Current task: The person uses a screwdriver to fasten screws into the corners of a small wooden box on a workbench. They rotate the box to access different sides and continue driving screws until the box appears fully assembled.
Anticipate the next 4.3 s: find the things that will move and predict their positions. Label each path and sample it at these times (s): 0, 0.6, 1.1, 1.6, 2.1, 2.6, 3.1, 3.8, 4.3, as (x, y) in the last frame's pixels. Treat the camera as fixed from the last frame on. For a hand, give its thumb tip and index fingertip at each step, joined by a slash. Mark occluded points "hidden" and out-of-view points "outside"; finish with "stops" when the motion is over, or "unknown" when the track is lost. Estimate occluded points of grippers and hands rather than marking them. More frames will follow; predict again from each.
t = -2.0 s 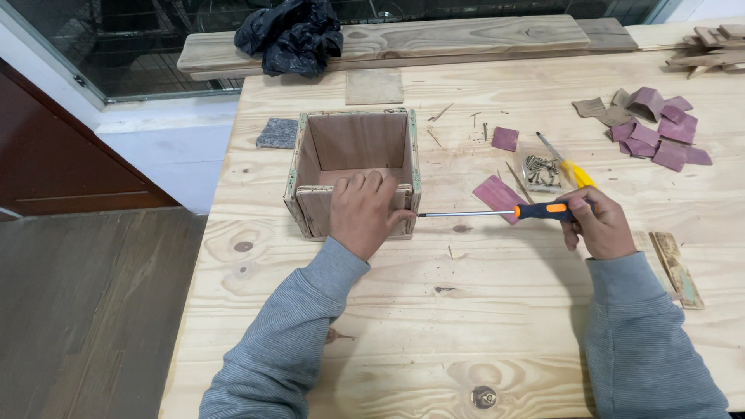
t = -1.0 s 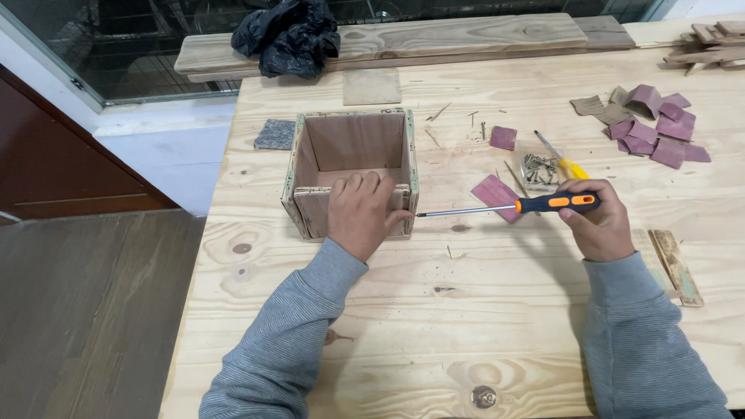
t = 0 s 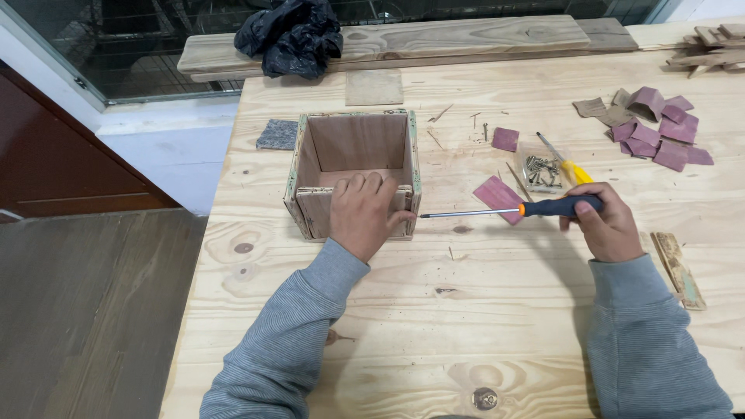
blue and orange screwdriver: (520, 209) (518, 216) (523, 208) (522, 211) (529, 205) (487, 217) (534, 206) (585, 218) (533, 224)
right hand: (579, 197)/(566, 197) (584, 194)/(563, 193) (581, 210)/(578, 193) (593, 193)/(572, 185) (575, 205)/(571, 194) (518, 234)/(516, 204) (552, 232)/(551, 214) (589, 249)/(594, 225) (573, 201)/(585, 197)

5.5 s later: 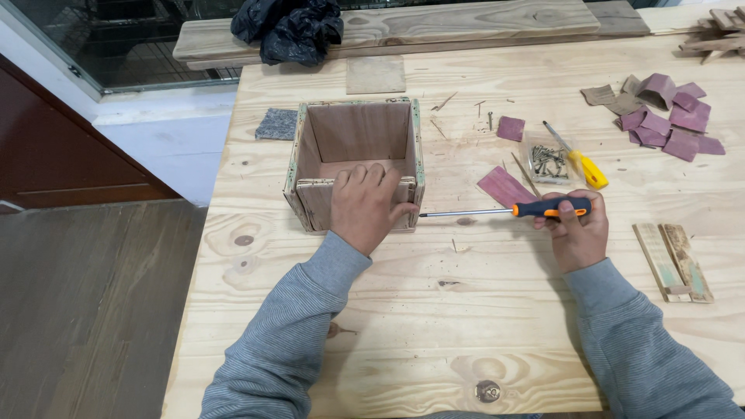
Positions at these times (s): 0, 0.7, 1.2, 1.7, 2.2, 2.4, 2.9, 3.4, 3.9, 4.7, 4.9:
right hand: (565, 200)/(575, 193) (560, 217)/(557, 209) (560, 220)/(560, 204) (559, 225)/(559, 202) (572, 201)/(551, 216) (565, 221)/(564, 203) (558, 223)/(560, 199) (548, 227)/(550, 202) (571, 204)/(549, 214) (563, 216)/(556, 202) (569, 216)/(558, 212)

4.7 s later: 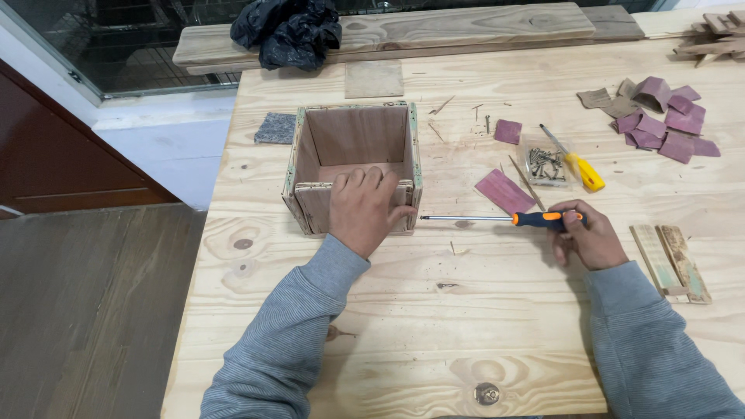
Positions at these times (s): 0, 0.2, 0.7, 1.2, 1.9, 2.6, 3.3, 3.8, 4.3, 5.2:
right hand: (561, 218)/(554, 203) (567, 217)/(557, 213) (565, 223)/(568, 206) (567, 218)/(562, 198) (569, 225)/(578, 188) (563, 213)/(558, 207) (571, 203)/(554, 220) (575, 207)/(555, 212) (575, 227)/(577, 198) (572, 209)/(567, 204)

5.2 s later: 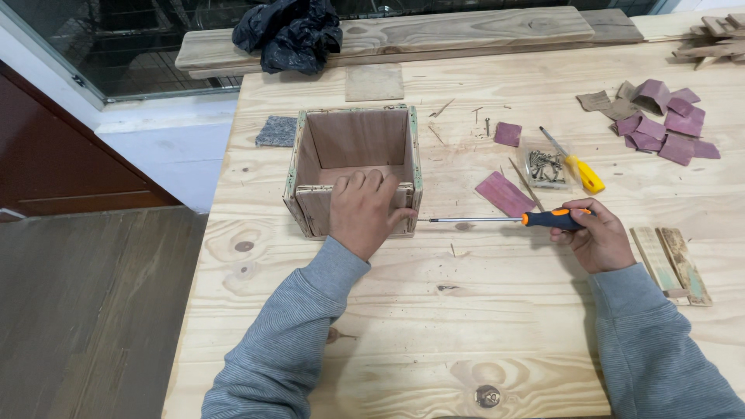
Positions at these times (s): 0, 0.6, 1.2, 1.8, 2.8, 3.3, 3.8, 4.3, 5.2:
blue and orange screwdriver: (523, 219) (549, 209) (624, 187) (618, 193) (510, 223) (509, 224) (503, 231) (508, 226) (508, 225)
small metal screw: (424, 220) (445, 204) hidden hidden hidden hidden hidden hidden hidden
right hand: (573, 211)/(568, 207) (604, 206)/(600, 201) (675, 206)/(681, 202) (671, 208)/(677, 205) (560, 213)/(562, 216) (559, 221)/(564, 218) (549, 224)/(545, 219) (558, 220)/(556, 216) (559, 218)/(556, 216)

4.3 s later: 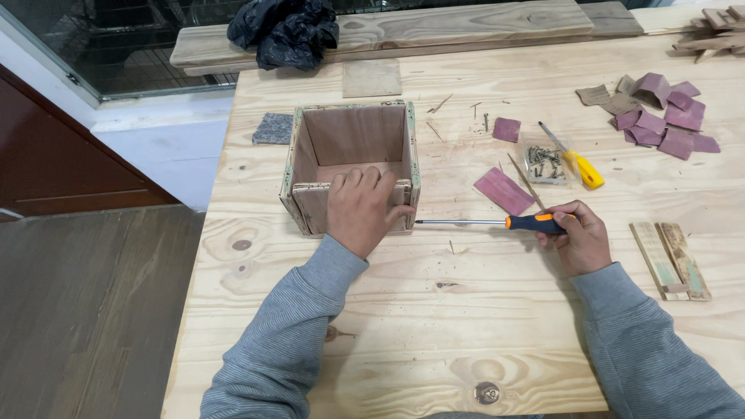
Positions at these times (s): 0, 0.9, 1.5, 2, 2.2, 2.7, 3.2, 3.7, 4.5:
right hand: (557, 216)/(555, 212) (558, 214)/(555, 212) (558, 214)/(540, 220) (560, 209)/(543, 219) (559, 228)/(555, 198) (569, 204)/(545, 200) (560, 226)/(559, 199) (557, 227)/(562, 203) (564, 230)/(564, 202)

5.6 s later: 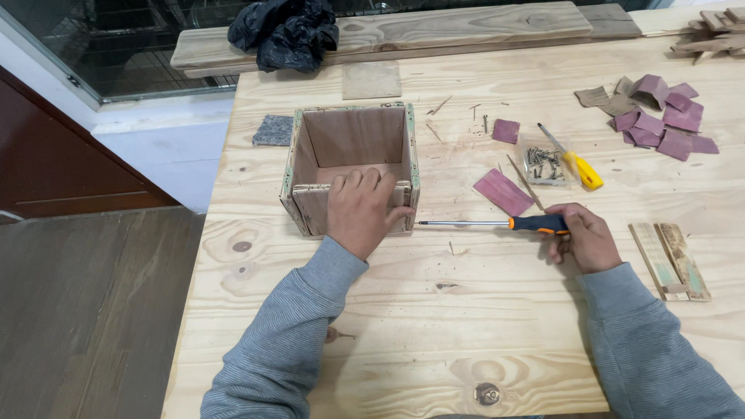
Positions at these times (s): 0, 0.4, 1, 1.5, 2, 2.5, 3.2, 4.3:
blue and orange screwdriver: (510, 223) (510, 224) (509, 223) (512, 221) (508, 208) (490, 207) stops
small open wooden box: (350, 169) (350, 169) (350, 169) (350, 169) (350, 169) (350, 169) (350, 169) (336, 176)
left hand: (413, 214)/(387, 186) (414, 213)/(386, 188) (414, 213)/(386, 187) (414, 213)/(387, 187) (412, 214)/(384, 189) (413, 214)/(387, 188) (411, 215)/(389, 188) (362, 231)/(349, 203)
right hand: (571, 205)/(552, 207) (557, 212)/(548, 218) (548, 222)/(546, 203) (555, 219)/(556, 210) (534, 225)/(549, 214) (420, 218)/(424, 239) (423, 223)/(417, 224) (505, 227)/(516, 213)

